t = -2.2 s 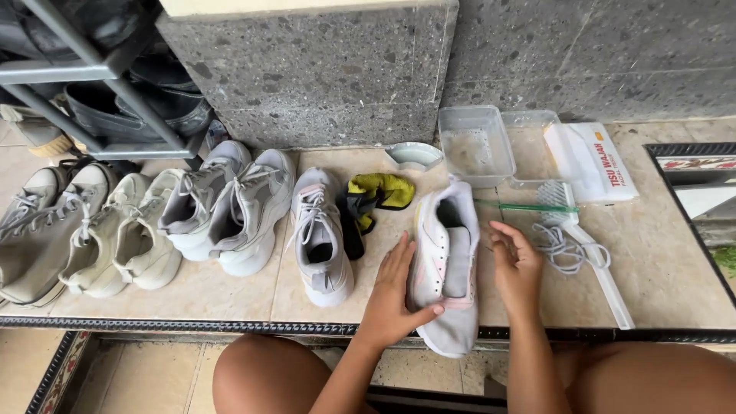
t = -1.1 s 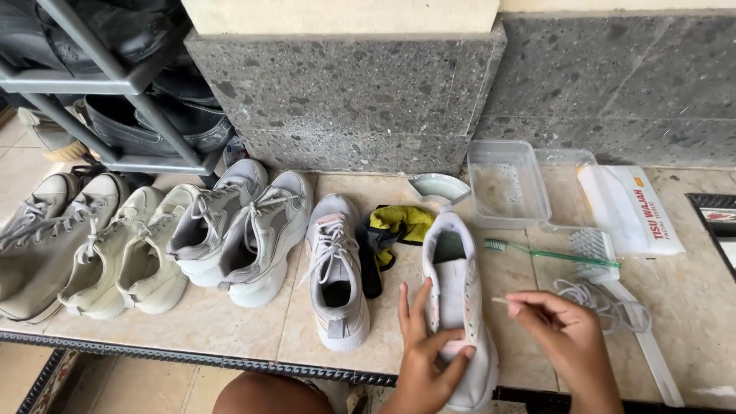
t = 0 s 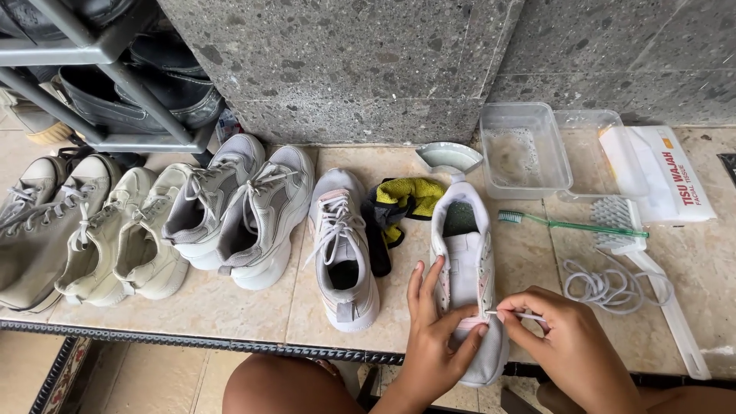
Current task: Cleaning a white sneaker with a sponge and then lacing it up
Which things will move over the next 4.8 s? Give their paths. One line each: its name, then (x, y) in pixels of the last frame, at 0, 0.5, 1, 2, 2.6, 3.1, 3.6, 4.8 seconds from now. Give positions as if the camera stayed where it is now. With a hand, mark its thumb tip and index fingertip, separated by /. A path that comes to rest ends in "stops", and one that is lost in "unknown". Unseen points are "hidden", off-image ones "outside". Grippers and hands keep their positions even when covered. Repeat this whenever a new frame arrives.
left hand: (484, 325)/(479, 312) (491, 327)/(489, 314) (491, 327)/(488, 309) (478, 314)/(486, 310) (475, 312)/(469, 319) (474, 306)/(472, 309) (459, 298)/(463, 299) (481, 305)/(473, 306)
right hand: (504, 319)/(500, 320) (509, 331)/(507, 333) (504, 328)/(504, 334) (496, 323)/(495, 322) (490, 321)/(495, 320) (501, 299)/(479, 299) (509, 291)/(493, 305) (498, 305)/(504, 325)

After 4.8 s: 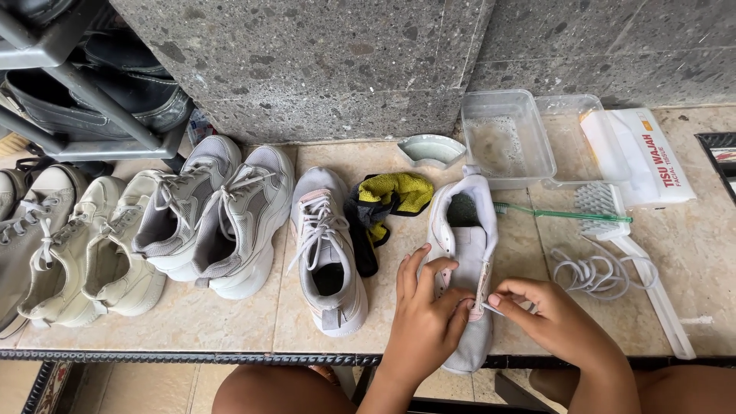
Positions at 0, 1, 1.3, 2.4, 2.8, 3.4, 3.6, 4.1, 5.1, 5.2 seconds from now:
white shoelace: (592, 274) (592, 273) (594, 276) (595, 276) (598, 275) (590, 274) (588, 275) (586, 275) (578, 278) (579, 277)
left hand: (471, 300)/(463, 302) (458, 290)/(459, 293) (468, 294)/(465, 294) (438, 284)/(437, 286) (465, 289)/(459, 283) (422, 281)/(444, 272) (427, 285)/(441, 272) (453, 284)/(439, 277) (434, 284)/(407, 285) (437, 283)/(408, 289)
right hand: (488, 298)/(495, 317) (488, 312)/(488, 316) (486, 310)/(489, 318) (485, 313)/(487, 319) (490, 297)/(476, 282) (465, 293)/(463, 289) (467, 291)/(462, 292) (463, 295)/(455, 287) (460, 297)/(456, 297) (457, 296)/(455, 294)

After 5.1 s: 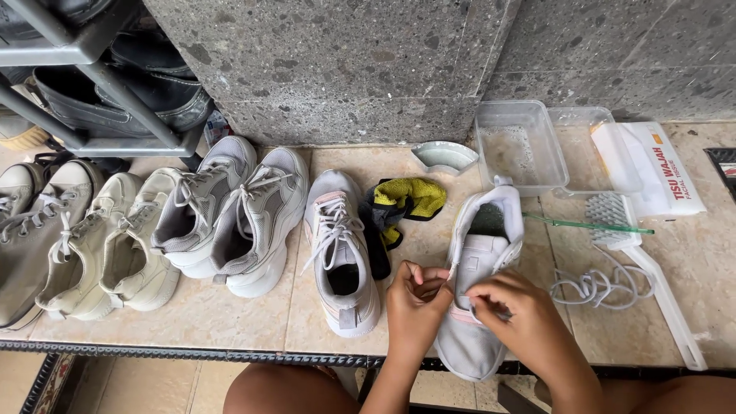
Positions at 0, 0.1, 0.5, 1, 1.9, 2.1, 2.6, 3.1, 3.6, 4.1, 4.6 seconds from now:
left hand: (448, 288)/(421, 288) (450, 287)/(421, 292) (455, 285)/(422, 295) (452, 314)/(455, 291) (453, 312)/(455, 291) (454, 314)/(455, 294) (452, 314)/(456, 301) (455, 305)/(454, 298) (444, 293)/(446, 292) (420, 272)/(421, 272) (443, 280)/(447, 281)
right hand: (474, 302)/(469, 301) (471, 300)/(469, 299) (465, 302)/(466, 301) (467, 301)/(471, 305) (465, 300)/(471, 309) (466, 300)/(471, 312) (462, 304)/(462, 310) (478, 292)/(482, 285) (477, 299)/(463, 292) (461, 315)/(455, 292) (458, 314)/(457, 295)

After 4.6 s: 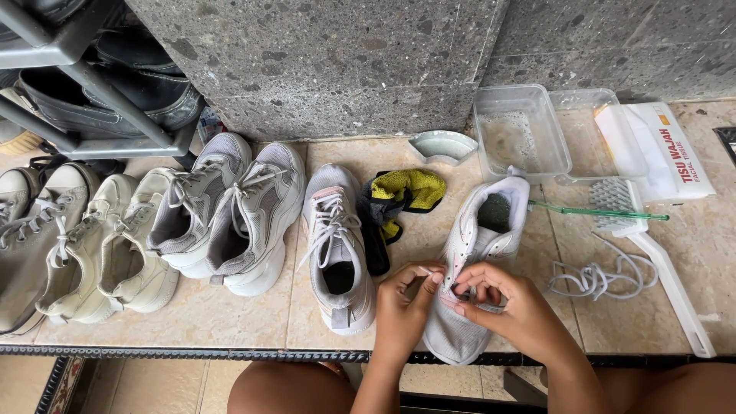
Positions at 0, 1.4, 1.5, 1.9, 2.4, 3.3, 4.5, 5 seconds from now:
white sneaker with pink trim: (475, 268) (475, 269) (475, 269) (475, 268) (475, 267) (479, 266) (479, 269) (455, 256)
white shoelace: (593, 278) (592, 281) (593, 280) (591, 280) (593, 280) (585, 280) (580, 294) (584, 288)
left hand: (440, 275)/(444, 275) (436, 278)/(436, 285) (445, 284)/(441, 287) (440, 284)/(439, 289) (440, 279)/(436, 288) (429, 278)/(435, 279) (425, 295)/(429, 293) (401, 280)/(407, 281)
right hand: (457, 309)/(455, 290) (454, 299)/(454, 299) (453, 298)/(457, 299) (454, 295)/(457, 299) (462, 298)/(457, 286) (518, 280)/(504, 282) (573, 298)/(571, 296) (590, 294)/(579, 275)

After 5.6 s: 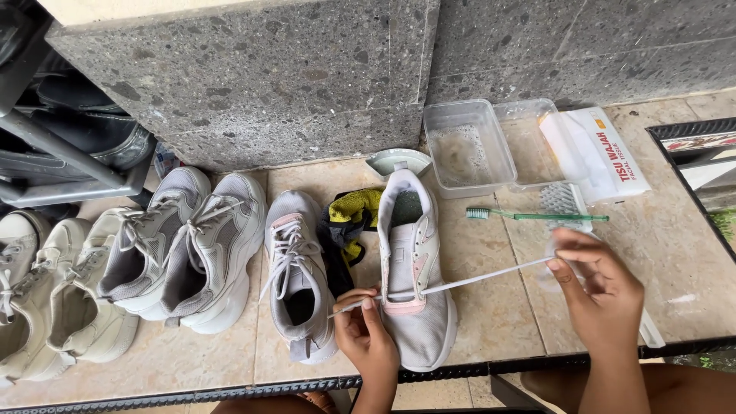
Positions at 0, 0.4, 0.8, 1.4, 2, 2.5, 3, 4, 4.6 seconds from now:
white shoelace: (529, 265) (568, 267) (568, 285) (479, 284) (463, 290) (464, 291) (482, 279) (472, 282) (521, 258)
left hand: (362, 299)/(369, 302) (361, 299)/(368, 299) (377, 294)/(379, 293) (488, 345)/(499, 315) (495, 331)/(497, 341) (497, 334)/(502, 345) (509, 343)/(513, 356) (479, 340)/(488, 347) (509, 377)/(469, 401)
right hand: (554, 265)/(562, 257) (653, 248)/(665, 240) (644, 254)/(656, 248) (523, 304)/(540, 302) (479, 294)/(497, 266) (481, 305)/(482, 319) (518, 270)/(508, 279) (479, 294)/(466, 296) (579, 251)/(579, 257)

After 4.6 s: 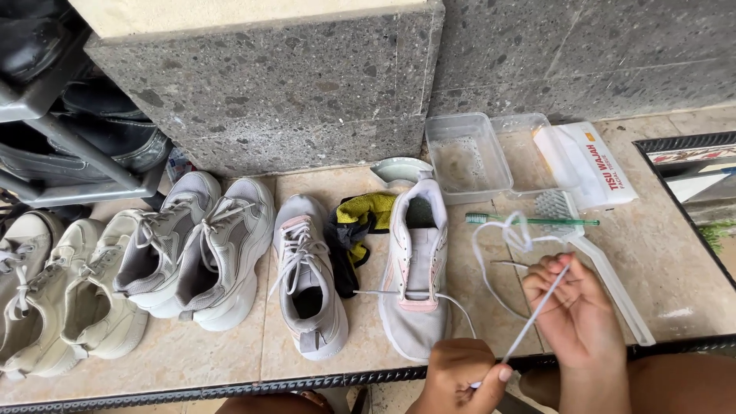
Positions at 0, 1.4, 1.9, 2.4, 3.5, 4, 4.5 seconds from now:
white shoelace: (517, 259) (500, 280) (512, 288) (551, 282) (555, 283) (453, 253) (404, 320)
left hand: (507, 363)/(471, 390) (460, 315)/(454, 318) (500, 341)/(496, 351) (557, 412)/(550, 412) unknown
right hand: (570, 255)/(570, 260) (475, 289)/(468, 293) (537, 274)/(537, 273) (656, 271)/(646, 280) (628, 247)/(622, 249) (618, 253)/(624, 248) (417, 387)/(420, 384)

